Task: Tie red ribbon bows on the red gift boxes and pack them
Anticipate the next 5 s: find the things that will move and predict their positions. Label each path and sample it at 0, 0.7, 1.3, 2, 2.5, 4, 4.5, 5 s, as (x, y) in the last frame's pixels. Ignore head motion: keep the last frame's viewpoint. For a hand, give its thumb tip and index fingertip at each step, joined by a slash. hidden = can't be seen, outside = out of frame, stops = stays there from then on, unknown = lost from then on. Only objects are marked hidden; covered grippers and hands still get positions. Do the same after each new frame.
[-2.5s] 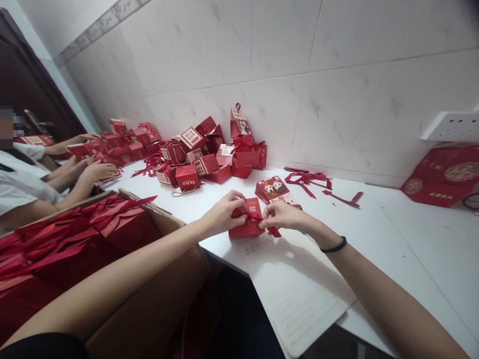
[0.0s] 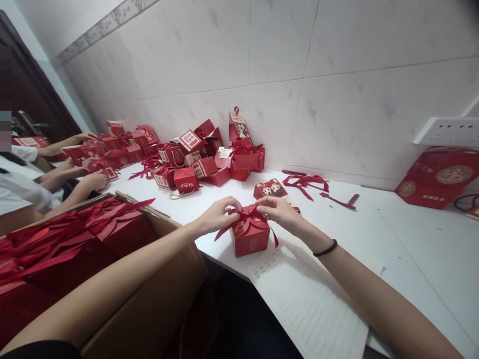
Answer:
left hand: (237, 216)/(241, 216) (243, 213)/(241, 217) (240, 218)/(238, 219) (241, 217)/(235, 224) (244, 220)/(241, 219) (239, 218)/(238, 223) (244, 216)/(239, 218) (241, 210)/(236, 217)
right hand: (255, 211)/(255, 208) (256, 205)/(256, 210) (257, 208)/(254, 207) (257, 217)/(255, 216) (258, 216)/(256, 214) (259, 214)/(257, 212) (260, 214)/(258, 212) (258, 203)/(269, 213)

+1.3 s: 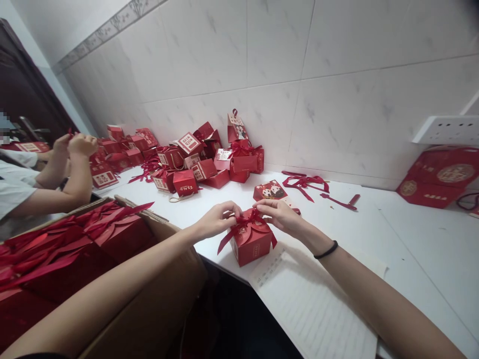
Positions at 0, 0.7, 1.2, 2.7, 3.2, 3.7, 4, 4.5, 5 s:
left hand: (239, 219)/(237, 221) (240, 219)/(234, 226) (243, 221)/(240, 221) (238, 219)/(237, 225) (243, 217)/(238, 219) (240, 211)/(235, 218) (238, 214)/(233, 221) (251, 220)/(247, 218) (249, 218)/(245, 220)
right hand: (256, 209)/(253, 208) (256, 218)/(254, 217) (257, 217)/(255, 215) (259, 215)/(257, 213) (260, 215)/(258, 213) (258, 204)/(268, 214) (255, 214)/(266, 221) (258, 219)/(261, 217) (257, 226)/(261, 222)

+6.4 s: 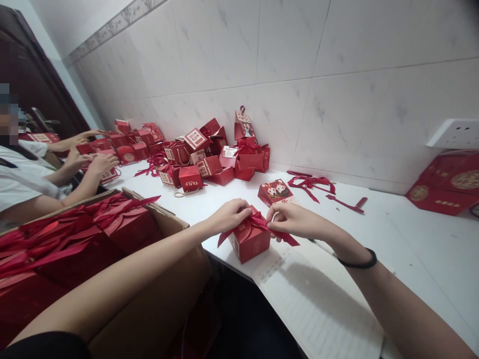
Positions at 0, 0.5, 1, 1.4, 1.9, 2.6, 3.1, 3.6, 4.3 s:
left hand: (250, 211)/(251, 216) (256, 215)/(250, 219) (241, 211)/(230, 220) (241, 212)/(231, 222) (238, 210)/(232, 220) (241, 231)/(248, 218) (241, 234)/(249, 226) (238, 210)/(236, 211) (240, 215)/(239, 219)
right hand: (269, 226)/(269, 227) (264, 211)/(273, 219) (257, 207)/(263, 218) (257, 207)/(266, 218) (257, 210)/(265, 219) (257, 208)/(259, 210) (248, 216)/(248, 222) (247, 214)/(246, 222) (248, 218)/(244, 222)

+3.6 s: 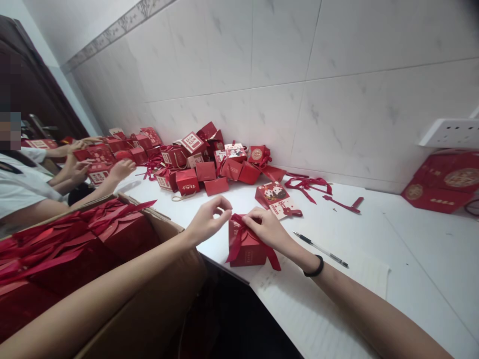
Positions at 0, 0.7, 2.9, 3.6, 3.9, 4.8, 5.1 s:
red gift box with ribbon bow: (247, 244) (247, 245) outside hidden hidden hidden hidden
clear pen with black ends: (322, 250) (322, 250) hidden (309, 239) (313, 247) (321, 239) (314, 234)

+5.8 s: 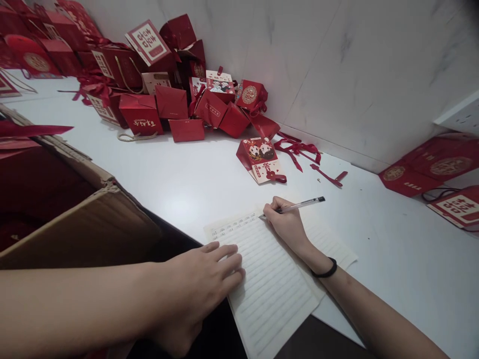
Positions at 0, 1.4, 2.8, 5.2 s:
gift box with cartoon couple print: (260, 161) (254, 149) hidden hidden
left hand: (202, 325)/(245, 284) (228, 275)/(245, 248) unknown
right hand: (265, 207)/(277, 217) (272, 161)/(282, 164) unknown

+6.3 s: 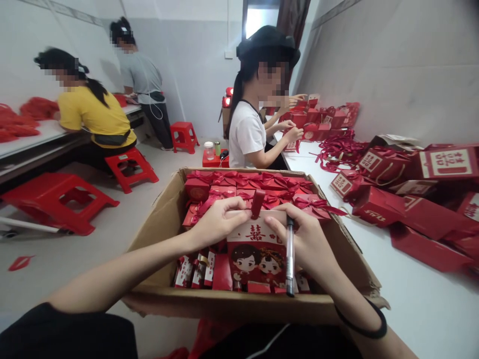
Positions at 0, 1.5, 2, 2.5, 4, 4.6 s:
gift box with cartoon couple print: (257, 254) hidden (191, 270) hidden hidden hidden
clear pen with black ends: (290, 254) hidden hidden hidden outside outside

